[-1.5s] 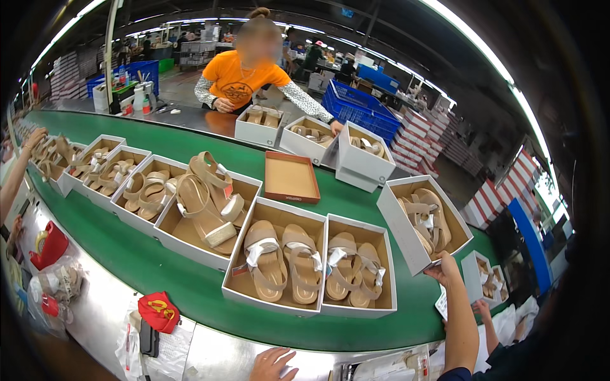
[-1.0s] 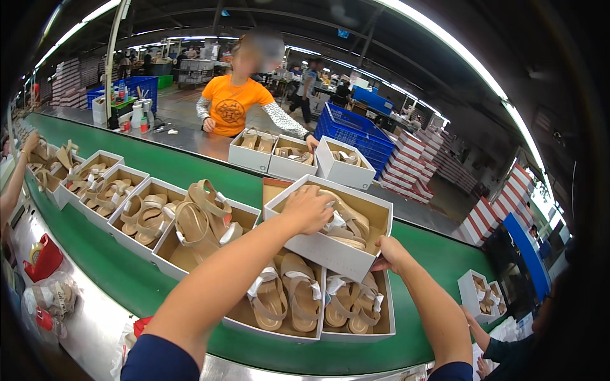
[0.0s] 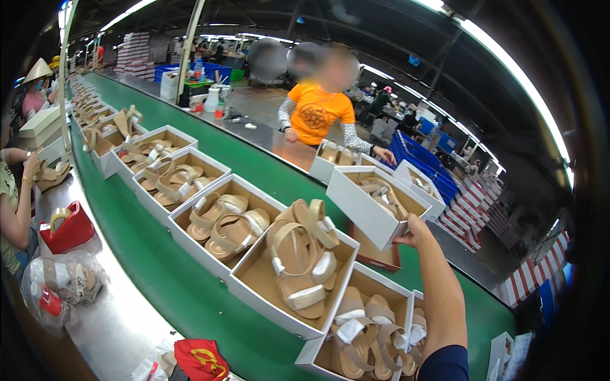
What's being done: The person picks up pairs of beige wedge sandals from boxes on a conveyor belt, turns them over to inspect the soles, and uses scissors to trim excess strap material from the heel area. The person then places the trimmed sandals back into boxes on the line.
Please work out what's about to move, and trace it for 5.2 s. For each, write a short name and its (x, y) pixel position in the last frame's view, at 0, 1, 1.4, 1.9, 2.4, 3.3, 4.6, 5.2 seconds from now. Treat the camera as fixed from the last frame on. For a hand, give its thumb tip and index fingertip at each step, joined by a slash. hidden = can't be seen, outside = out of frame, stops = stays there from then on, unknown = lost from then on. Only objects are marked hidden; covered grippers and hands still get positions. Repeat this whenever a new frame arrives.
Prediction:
white shoebox with sandals: (377, 205) (338, 196) (316, 157) (316, 157) (316, 157) hidden hidden hidden
beige wedge sandal with hang tag: (415, 341) (415, 341) (415, 341) (415, 341) (406, 339) outside outside outside
beige wedge sandal: (433, 352) (433, 352) (433, 352) (433, 352) (427, 343) outside outside outside
right hand: (404, 217)/(400, 222) (366, 200)/(364, 208) (354, 192)/(355, 194) (400, 350)/(425, 331) (418, 342)/(424, 340) outside outside unknown

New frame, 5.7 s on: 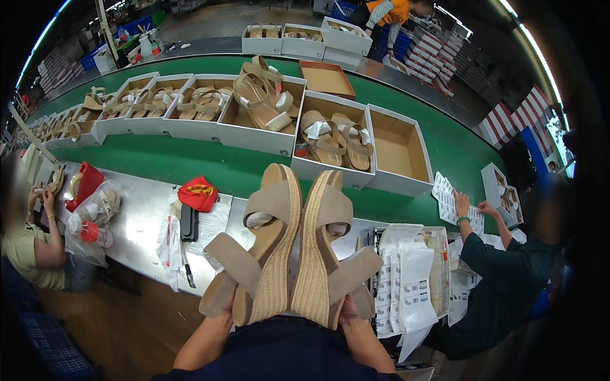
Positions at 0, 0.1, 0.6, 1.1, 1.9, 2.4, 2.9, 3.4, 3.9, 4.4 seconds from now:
beige wedge sandal with hang tag: (264, 246) (258, 240) (262, 252) (266, 257) (246, 215) (264, 219) (269, 226) (261, 271) (254, 268) (251, 258)
beige wedge sandal: (326, 250) (331, 242) (342, 257) (348, 251) (362, 221) (308, 212) (312, 218) (305, 276) (322, 270) (314, 258)
left hand: (239, 290)/(257, 251) (227, 306)/(246, 252) (236, 260)/(245, 234) (249, 257)/(254, 228) (227, 223)/(217, 209) (247, 242)/(264, 231) (248, 245)/(266, 234) (252, 262)/(265, 260) (244, 264)/(234, 230) (241, 261)/(220, 223)
right hand: (347, 283)/(327, 268) (355, 282)/(339, 264) (368, 259)/(359, 234) (371, 258)/(370, 231) (381, 248)/(370, 229) (325, 240)/(308, 233) (327, 246)/(310, 238) (316, 269)/(300, 268) (325, 277)/(341, 240) (318, 271)/(348, 229)

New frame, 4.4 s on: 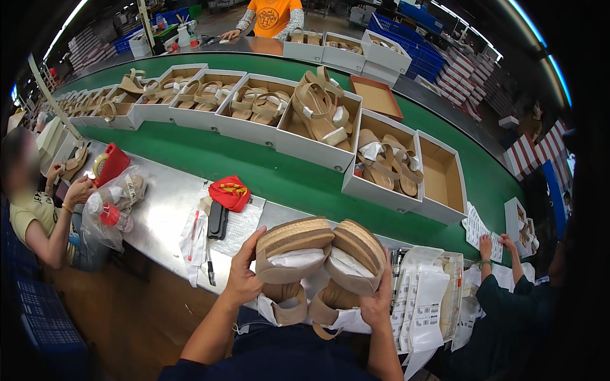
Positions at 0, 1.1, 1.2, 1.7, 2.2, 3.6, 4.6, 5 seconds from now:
beige wedge sandal with hang tag: (289, 265) (274, 286) (281, 269) (288, 259) (266, 238) (290, 221) (268, 281) (264, 281)
beige wedge sandal: (350, 271) (349, 292) (342, 276) (342, 265) (357, 259) (333, 232) (334, 290) (325, 290)
left hand: (278, 266)/(262, 226) (266, 277)/(269, 252) (269, 272)/(261, 244) (276, 264)/(264, 234) (236, 253)/(252, 230) (266, 241)/(287, 235) (270, 279)/(294, 279) (262, 292)/(293, 288)
right hand: (351, 284)/(384, 247) (354, 286)/(363, 260) (354, 282)/(377, 250) (354, 275)/(379, 245) (374, 262)/(369, 236) (341, 255)/(323, 245) (333, 288)/(304, 284) (342, 290)/(303, 293)

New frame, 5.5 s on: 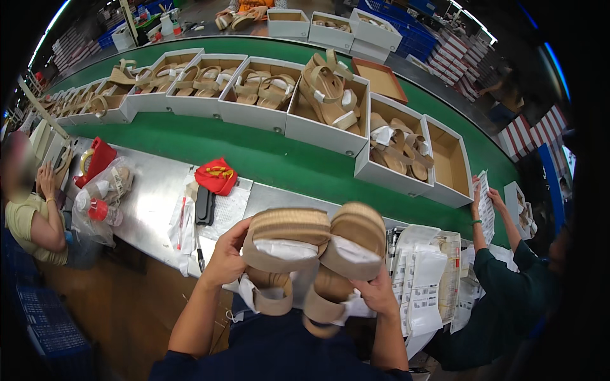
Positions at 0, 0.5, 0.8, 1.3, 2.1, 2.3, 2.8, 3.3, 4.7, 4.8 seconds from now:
beige wedge sandal with hang tag: (283, 253) (280, 250) (272, 272) (269, 273) (275, 245) (284, 243) (284, 252) (265, 249) (436, 228) (438, 225)
beige wedge sandal: (348, 262) (345, 256) (333, 271) (334, 275) (296, 268) (296, 268) (296, 268) (296, 268) (475, 249) (476, 246)
left hand: (265, 254)/(263, 219) (262, 243)/(258, 212) (273, 256)/(307, 265) (264, 258)/(302, 273) (249, 261)/(238, 218) (252, 265)/(246, 229) (259, 266)/(249, 236) (268, 265)/(238, 212) (288, 249)/(281, 229) (287, 250)/(280, 230)
right hand: (350, 279)/(360, 246) (352, 263)/(366, 235) (339, 263)/(324, 252) (334, 275)/(312, 269) (341, 231)/(351, 202) (295, 253)/(329, 197) (317, 249)/(317, 216) (314, 251)/(315, 227) (449, 260)/(435, 235) (453, 258)/(443, 235)

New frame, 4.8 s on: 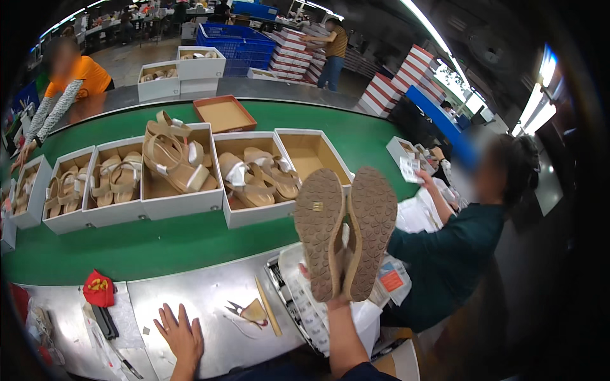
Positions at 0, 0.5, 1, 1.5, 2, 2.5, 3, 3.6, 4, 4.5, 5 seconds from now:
beige wedge sandal with hang tag: (319, 231) (323, 146) (318, 164) stops
beige wedge sandal: (369, 233) (349, 142) (334, 161) stops
beige wedge sandal with hang tag: (245, 180) (245, 180) (245, 180) (252, 144) (163, 323) (163, 325) (165, 324) (165, 337) (163, 340) (167, 328) (164, 332)
beige wedge sandal: (273, 172) (273, 172) (273, 172) (293, 129) (185, 307) (194, 308) (192, 309) (216, 315) (220, 314) (223, 312) (224, 319)
left hand: (196, 323)/(179, 308) (196, 327)/(179, 311) (196, 327)/(180, 311) (200, 317)/(183, 303) (178, 340)/(151, 322) (152, 348)/(151, 334) (180, 355)/(156, 334) (147, 345)/(159, 324) (142, 357)/(159, 337) (139, 351)/(140, 324) (148, 349)/(138, 322)
right hand: (351, 255)/(330, 238) (343, 146)/(341, 152) (267, 174)/(276, 174) (281, 158)/(288, 153) (188, 326)/(191, 318) (217, 313)/(209, 303) (213, 334)/(209, 315) (234, 322)/(210, 324) (243, 321)/(220, 321) (255, 310)/(233, 297) (238, 317)/(231, 290)

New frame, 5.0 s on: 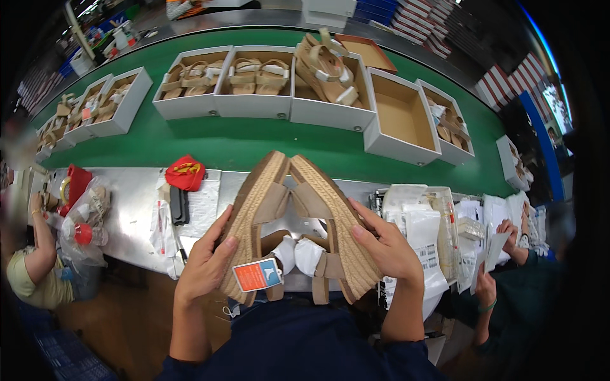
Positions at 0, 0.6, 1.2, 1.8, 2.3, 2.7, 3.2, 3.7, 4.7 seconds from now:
beige wedge sandal with hang tag: (255, 229) (233, 189) (267, 193) (262, 259) (253, 236) (249, 231) (242, 247) (234, 261) (249, 240)
beige wedge sandal: (334, 229) (377, 175) (323, 184) (333, 240) (330, 222) (326, 221) (336, 230) (324, 247) (285, 224)
left hand: (235, 239)/(233, 209) (222, 213)/(222, 190) (247, 229)/(264, 212) (242, 273)/(249, 222) (246, 263)/(233, 211) (243, 259)/(230, 210) (217, 231)/(253, 221) (235, 239)/(265, 231) (226, 233)/(224, 223)
right hand: (355, 229)/(353, 202) (394, 214)/(397, 188) (341, 222)/(318, 207) (322, 253)/(322, 227) (326, 243)/(349, 206) (328, 242)/(349, 206) (342, 223)/(341, 205) (328, 223)/(288, 225) (299, 281)/(302, 268)

